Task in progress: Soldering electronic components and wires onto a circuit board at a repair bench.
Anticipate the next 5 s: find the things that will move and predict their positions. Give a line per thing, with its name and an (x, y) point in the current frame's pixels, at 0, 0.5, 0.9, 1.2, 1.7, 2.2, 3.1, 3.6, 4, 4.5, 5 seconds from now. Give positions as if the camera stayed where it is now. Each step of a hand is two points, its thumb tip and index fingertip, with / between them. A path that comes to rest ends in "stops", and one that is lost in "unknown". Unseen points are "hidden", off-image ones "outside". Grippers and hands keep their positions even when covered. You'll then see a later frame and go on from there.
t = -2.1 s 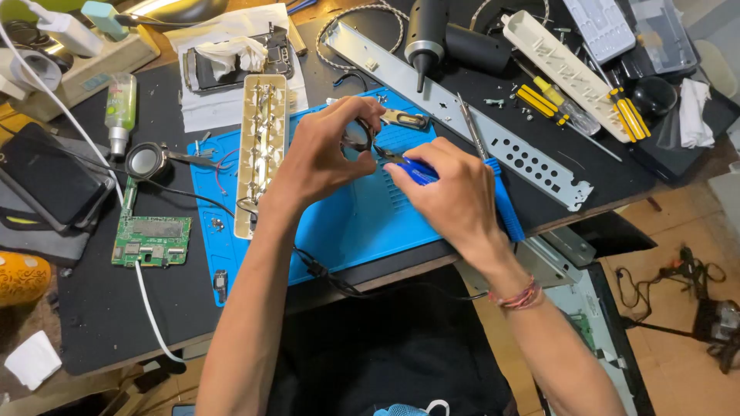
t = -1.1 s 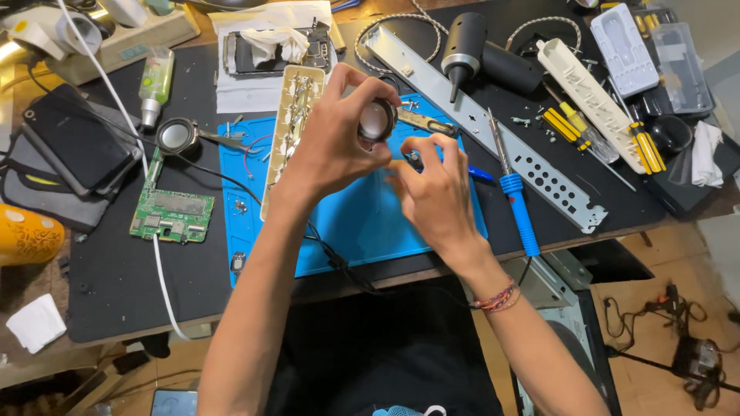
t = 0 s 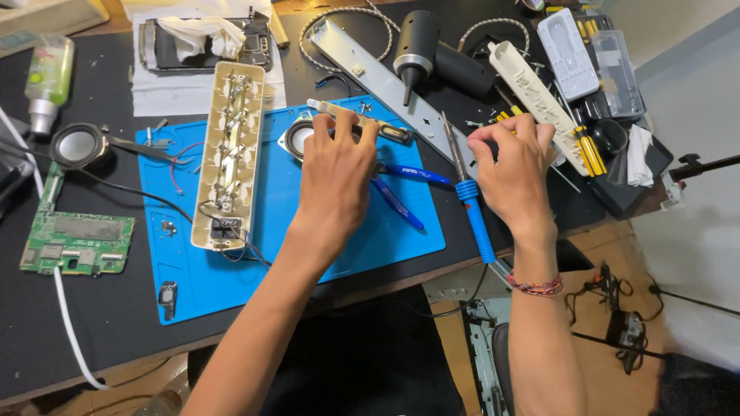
blue-handled soldering iron: (467, 193) (467, 193) (468, 189) (472, 175) (476, 160) (479, 156) (537, 204) (532, 217) (531, 212) stops
left hand: (342, 174)/(369, 137) (413, 193)/(434, 172) (450, 207)/(457, 199) (481, 189)/(447, 173) (487, 193)/(446, 159) (488, 191)/(433, 157) (437, 204)/(443, 187) (416, 172)/(448, 162) (404, 180)/(435, 162) stops
right hand: (472, 144)/(476, 147) (477, 178)/(491, 178) (463, 205)/(485, 207) (478, 207)/(492, 188) (495, 216)/(509, 172) (477, 193)/(474, 176) (544, 218)/(556, 204) (549, 216)/(547, 214) (544, 208)/(541, 207) (535, 214)/(537, 223) (538, 216)/(539, 222)

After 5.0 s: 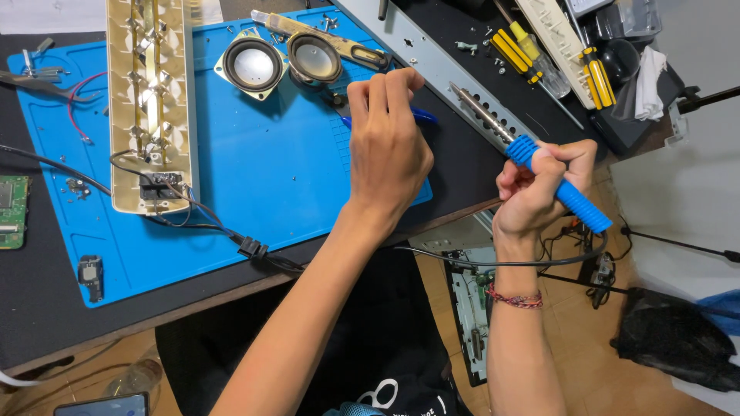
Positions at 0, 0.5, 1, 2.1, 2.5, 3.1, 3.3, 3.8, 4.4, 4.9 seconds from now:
blue-handled soldering iron: (525, 151) (527, 152) (525, 152) (543, 168) (536, 164) (529, 162) (527, 151) (526, 157) (523, 146) (522, 147)
left hand: (384, 119)/(414, 91) (387, 117)/(413, 91) (386, 119)/(413, 92) (398, 130)/(435, 101) (395, 130)/(430, 97) (395, 130)/(426, 94) stops
right hand: (544, 155)/(545, 163) (545, 156)/(547, 163) (542, 155)/(545, 163) (556, 164)/(554, 163) (548, 159)/(546, 159) (542, 157)/(541, 159) (540, 149)/(537, 150) (538, 153)/(539, 152) (538, 143)/(538, 141) (537, 143)/(536, 141)

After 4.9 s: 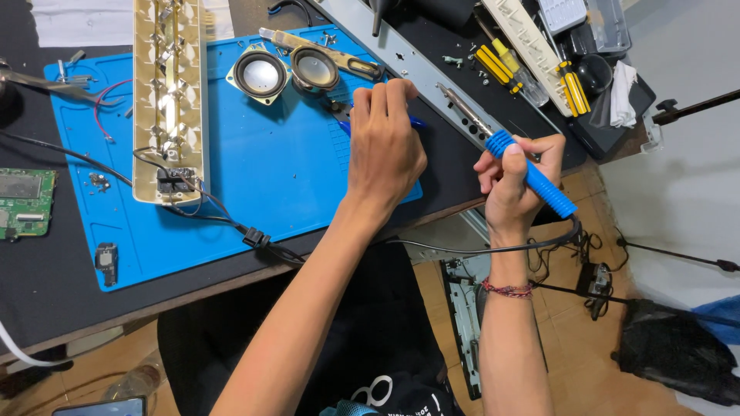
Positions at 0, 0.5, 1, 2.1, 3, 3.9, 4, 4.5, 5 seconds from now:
right hand: (514, 141)/(514, 141) (513, 142)/(513, 141) (510, 141)/(511, 142) (516, 145)/(516, 153) (518, 146)/(517, 154) (514, 145)/(517, 135) (512, 144)/(515, 137) (510, 147)/(512, 140) (497, 155)/(503, 144)

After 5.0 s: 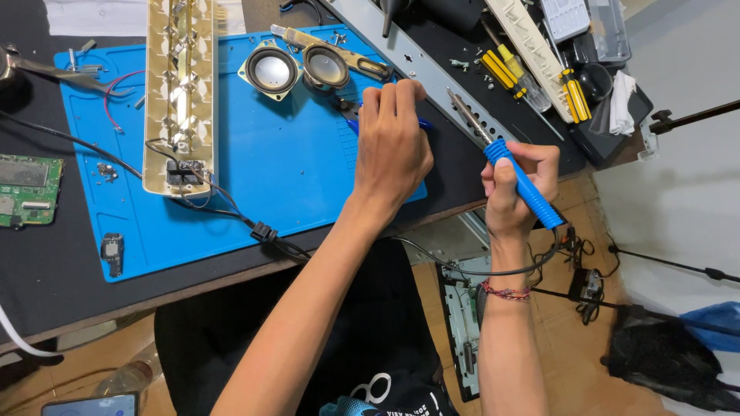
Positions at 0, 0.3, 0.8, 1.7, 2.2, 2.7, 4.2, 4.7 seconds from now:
blue-handled soldering iron: (498, 153) (492, 156) (487, 163) (492, 154) (490, 151) (498, 149) (517, 151) (513, 151)
right hand: (503, 157)/(509, 146) (496, 161)/(503, 150) (480, 168)/(485, 158) (493, 156)/(501, 145) (495, 151)/(498, 139) (510, 150)/(510, 139) (533, 152)/(531, 151) (526, 150)/(529, 144)

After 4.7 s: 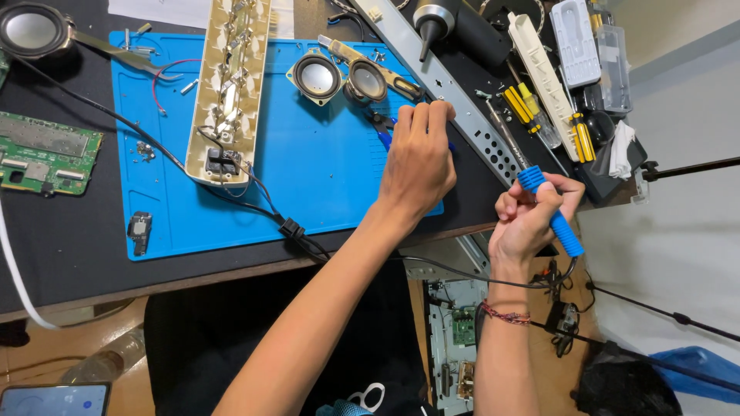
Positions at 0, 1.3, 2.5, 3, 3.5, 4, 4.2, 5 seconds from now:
blue-handled soldering iron: (532, 180) (512, 179) (517, 183) stops
left hand: (428, 146)/(451, 117) (432, 148)/(454, 125) (446, 153)/(468, 131) (444, 151)/(463, 128) (444, 153)/(462, 129) (443, 153)/(461, 129) (443, 153)/(461, 129) (417, 140)/(446, 118)
right hand: (545, 180)/(548, 176) (522, 183)/(521, 183) (527, 188)/(526, 186) (524, 188)/(521, 185) (533, 187)/(531, 185) (534, 184)/(533, 185) (527, 185)/(526, 186) (531, 187)/(532, 187)

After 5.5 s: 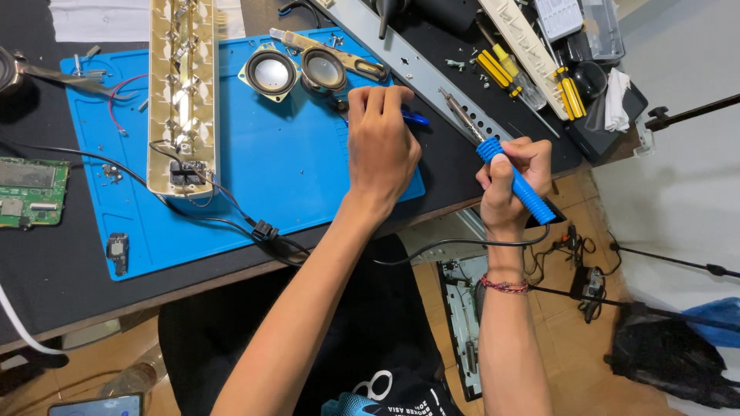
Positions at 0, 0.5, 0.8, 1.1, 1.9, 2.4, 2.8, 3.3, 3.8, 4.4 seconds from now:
right hand: (502, 156)/(503, 156) (499, 154)/(499, 152) (510, 148)/(512, 142) (502, 152)/(501, 146) (502, 149)/(502, 145) (513, 148)/(511, 138) (508, 148)/(502, 135) (498, 148)/(491, 136) (479, 154)/(488, 142) (493, 149)/(489, 134)

